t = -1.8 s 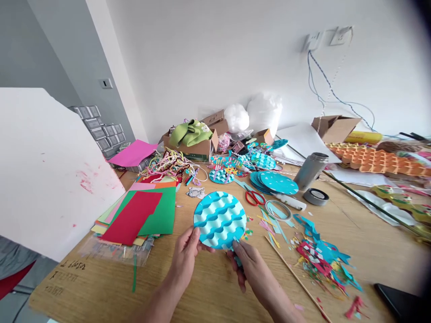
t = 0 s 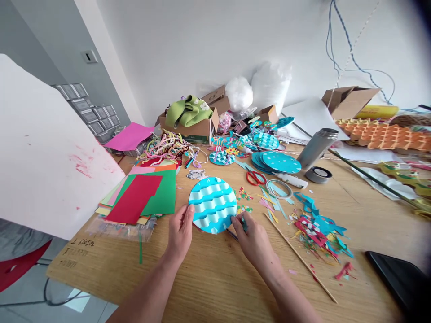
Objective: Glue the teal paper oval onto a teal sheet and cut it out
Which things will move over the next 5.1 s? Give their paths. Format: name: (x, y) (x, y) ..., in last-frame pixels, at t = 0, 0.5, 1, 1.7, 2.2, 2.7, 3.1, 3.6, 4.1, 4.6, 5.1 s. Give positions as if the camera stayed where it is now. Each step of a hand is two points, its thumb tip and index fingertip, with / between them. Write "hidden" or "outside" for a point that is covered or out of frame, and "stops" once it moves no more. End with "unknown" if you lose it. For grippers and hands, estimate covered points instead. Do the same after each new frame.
small teal paper scraps: (243, 224) (243, 223) (248, 222) (246, 227) (249, 220) (248, 219) (247, 220) (243, 230) (237, 232) (236, 233) (236, 236)
left hand: (195, 206)/(195, 221) (195, 205)/(198, 215) (196, 203)/(199, 212) unknown
right hand: (232, 217)/(236, 226) (235, 219)/(239, 232) (237, 216)/(243, 232) (245, 211)/(240, 222) (237, 213)/(238, 219) (235, 211)/(235, 222) (237, 211)/(236, 226) (239, 210)/(237, 226) (222, 221)/(226, 236) (223, 225)/(225, 239) (224, 228)/(227, 240)

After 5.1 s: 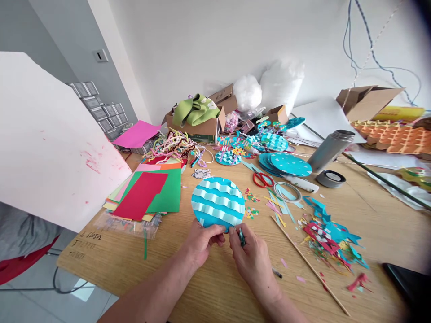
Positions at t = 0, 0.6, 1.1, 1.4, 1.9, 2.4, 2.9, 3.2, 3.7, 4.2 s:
teal paper disc with wavy strips: (218, 205) (217, 202) (216, 204) (215, 204) (207, 195) (210, 196) (218, 199) (227, 205) (234, 212) (233, 214)
small teal paper scraps: (242, 238) (240, 239) (240, 241) (241, 241) (259, 229) (338, 231) hidden hidden hidden hidden
left hand: (227, 228)/(222, 228) (227, 226)/(225, 229) (225, 228)/(222, 229) (221, 226)/(217, 228) (220, 220)/(214, 212) (221, 221)/(216, 213) (220, 217)/(211, 209) (225, 222)/(218, 213) (213, 209)/(218, 221) (210, 209)/(208, 224)
right hand: (230, 229)/(232, 241) (226, 230)/(227, 243) (226, 232)/(226, 245) (229, 233)/(232, 247) (247, 218)/(244, 231) (330, 230)/(332, 236) (330, 221)/(332, 229) (262, 199)/(264, 213) (257, 205)/(265, 224) (257, 205)/(264, 224)

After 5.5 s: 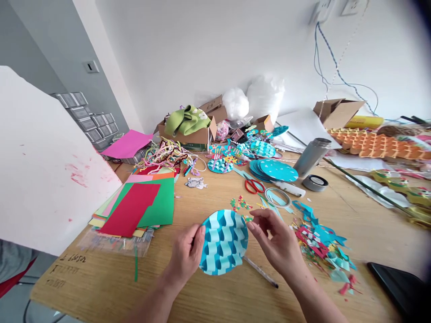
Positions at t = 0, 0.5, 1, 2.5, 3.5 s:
teal paper disc with wavy strips: (223, 242) (229, 254) (222, 243) (225, 247) (232, 236)
left hand: (203, 228)/(198, 245) (211, 237)/(207, 255) (197, 220)/(190, 238) (202, 219)/(203, 233) (209, 222)/(204, 239)
right hand: (246, 225)/(247, 219) (241, 234)/(239, 243) (314, 231)/(311, 233) (251, 230)/(254, 248) (258, 223)/(251, 233)

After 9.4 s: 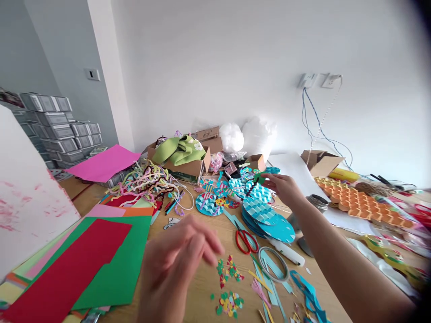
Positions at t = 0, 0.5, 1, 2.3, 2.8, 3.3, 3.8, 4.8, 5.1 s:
small green paper cutout: (260, 179) (249, 240) (240, 286) outside outside outside (236, 233) (229, 225) (227, 223)
dark brown twisted pipe cleaner: (251, 189) (235, 227) (190, 245) (147, 260) stops
left hand: (202, 236)/(216, 265) (240, 235)/(233, 230) (190, 255)/(192, 257) (201, 315)/(205, 321) (194, 313)/(208, 319) (194, 312)/(209, 312) (193, 304)/(199, 277) (186, 294)/(193, 275) (185, 290)/(192, 272)
right hand: (263, 172)/(262, 177) (261, 218)/(246, 217) (261, 251)/(247, 240) outside/(225, 306) (238, 321)/(228, 304) outside/(228, 308) (246, 226)/(244, 223) unknown

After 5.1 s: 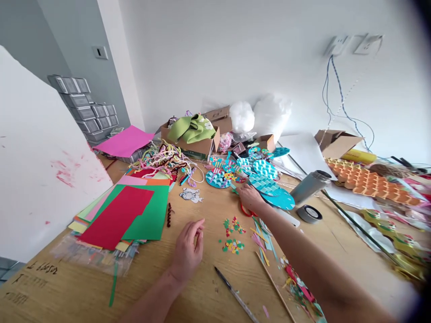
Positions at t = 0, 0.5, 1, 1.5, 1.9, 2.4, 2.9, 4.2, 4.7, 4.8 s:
small green paper cutout: (235, 189) (246, 187) (281, 192) (238, 186) stops
clear pen with black tip: (236, 295) (236, 295) (236, 295) (236, 295) (236, 295) (236, 295) (236, 295) (233, 299) (267, 293) (270, 298)
left hand: (201, 232)/(206, 222) (201, 232)/(206, 223) (202, 233)/(207, 224) (201, 234)/(206, 224) (200, 236)/(206, 224) (199, 236)/(205, 222) (153, 232)/(155, 216) (141, 287)/(142, 266) (162, 281)/(165, 263) (164, 280)/(167, 262)
right hand: (236, 197)/(238, 194) (252, 189)/(247, 185) (280, 195)/(281, 192) (238, 183)/(241, 184) (240, 186)/(239, 185) (196, 201)/(196, 200) unknown

